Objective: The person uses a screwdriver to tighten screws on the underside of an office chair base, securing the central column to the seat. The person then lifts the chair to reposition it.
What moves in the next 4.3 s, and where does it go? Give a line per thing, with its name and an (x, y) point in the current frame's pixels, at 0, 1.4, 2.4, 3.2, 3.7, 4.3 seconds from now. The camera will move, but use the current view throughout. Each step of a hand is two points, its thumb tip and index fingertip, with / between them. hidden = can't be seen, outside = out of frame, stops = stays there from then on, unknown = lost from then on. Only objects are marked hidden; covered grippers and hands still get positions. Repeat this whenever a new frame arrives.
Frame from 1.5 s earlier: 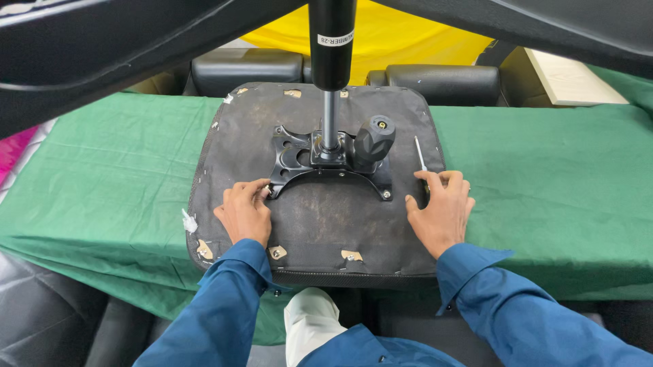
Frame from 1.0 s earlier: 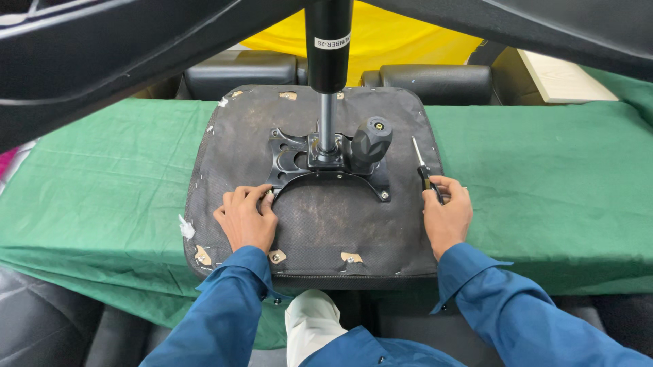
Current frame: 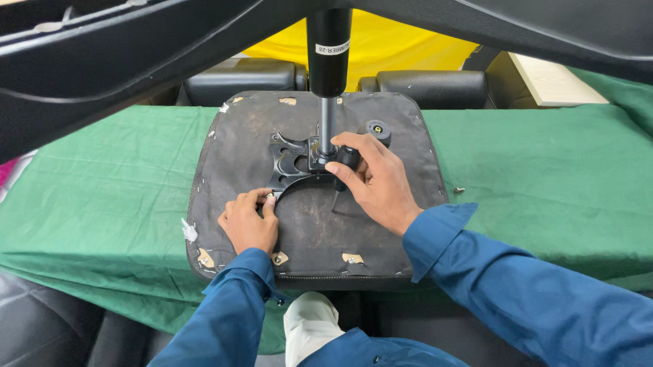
black-handled screwdriver: (342, 178) (277, 157) (269, 161) stops
right hand: (331, 167)/(336, 139) (278, 150)/(269, 114) (268, 144)/(252, 110) (268, 144)/(254, 111) (259, 145)/(250, 116) (273, 142)/(258, 108)

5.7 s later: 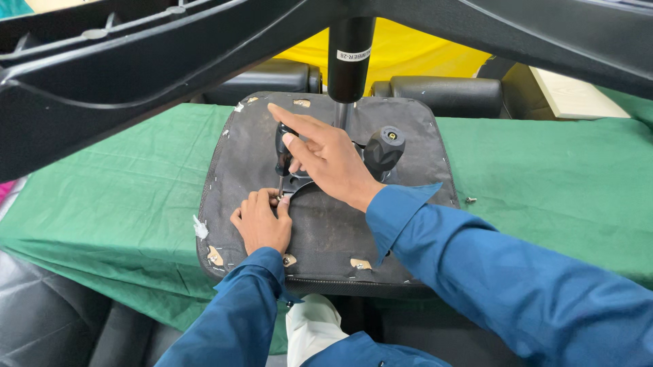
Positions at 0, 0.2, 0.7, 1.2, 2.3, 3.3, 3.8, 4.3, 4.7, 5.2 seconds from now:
right hand: (285, 140)/(271, 109) (280, 145)/(270, 124) (279, 150)/(268, 123) (277, 150)/(267, 127) (297, 138)/(276, 114) (290, 144)/(277, 120) (285, 142)/(274, 119) (276, 149)/(266, 128) (283, 143)/(272, 128) (288, 145)/(276, 126)

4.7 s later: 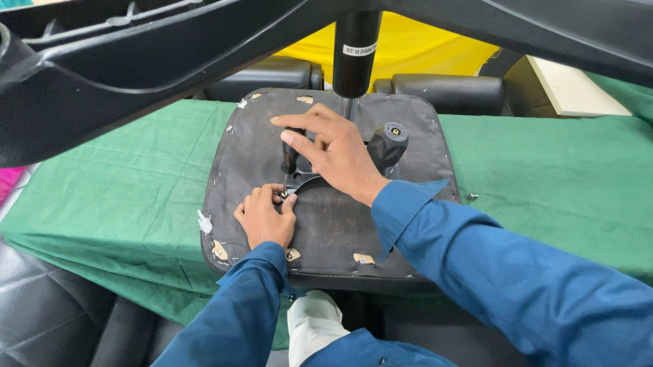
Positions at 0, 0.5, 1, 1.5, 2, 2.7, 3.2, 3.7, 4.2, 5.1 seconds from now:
right hand: (287, 139)/(276, 123) (292, 140)/(280, 122) (293, 137)/(282, 119) (287, 139)/(278, 121) (291, 139)/(283, 112) (297, 138)/(283, 104) (294, 140)/(279, 111) (302, 136)/(290, 107) stops

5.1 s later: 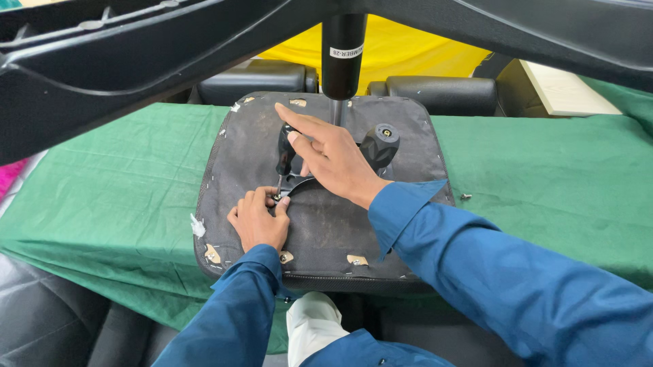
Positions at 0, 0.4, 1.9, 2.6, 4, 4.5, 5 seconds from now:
right hand: (289, 139)/(276, 108) (282, 138)/(273, 116) (293, 137)/(288, 118) (301, 138)/(285, 112) (277, 154)/(265, 130) (293, 146)/(278, 119) (290, 145)/(276, 120)

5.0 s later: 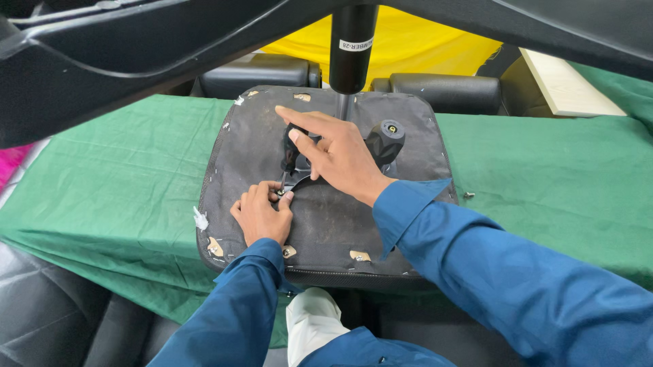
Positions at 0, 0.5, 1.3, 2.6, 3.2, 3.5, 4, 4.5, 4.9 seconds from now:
right hand: (297, 138)/(283, 113) (301, 138)/(288, 104) (306, 133)/(293, 103) (290, 142)/(280, 115) (306, 133)/(296, 101) (298, 140)/(286, 119) (296, 142)/(283, 121) (298, 143)/(283, 115) (291, 136)/(277, 105)

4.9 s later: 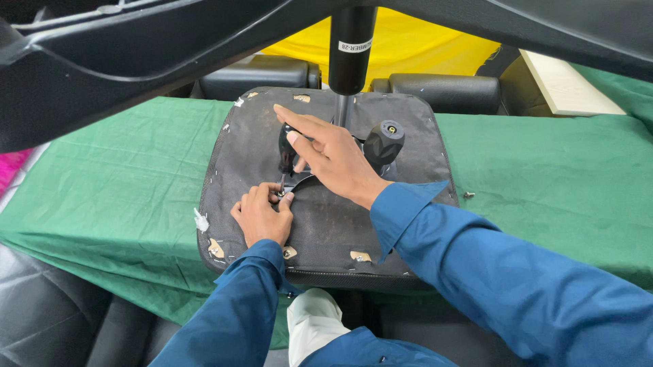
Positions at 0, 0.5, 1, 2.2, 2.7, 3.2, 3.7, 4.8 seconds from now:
black-handled screwdriver: (287, 157) (288, 157) (286, 156) (289, 161) (284, 159) (284, 156) (286, 156) (299, 163)
right hand: (289, 139)/(275, 108) (296, 140)/(279, 108) (291, 146)/(276, 106) (289, 147)/(276, 126) (286, 145)/(269, 119) (284, 145)/(271, 119) (288, 144)/(275, 112) (300, 157)/(306, 132)

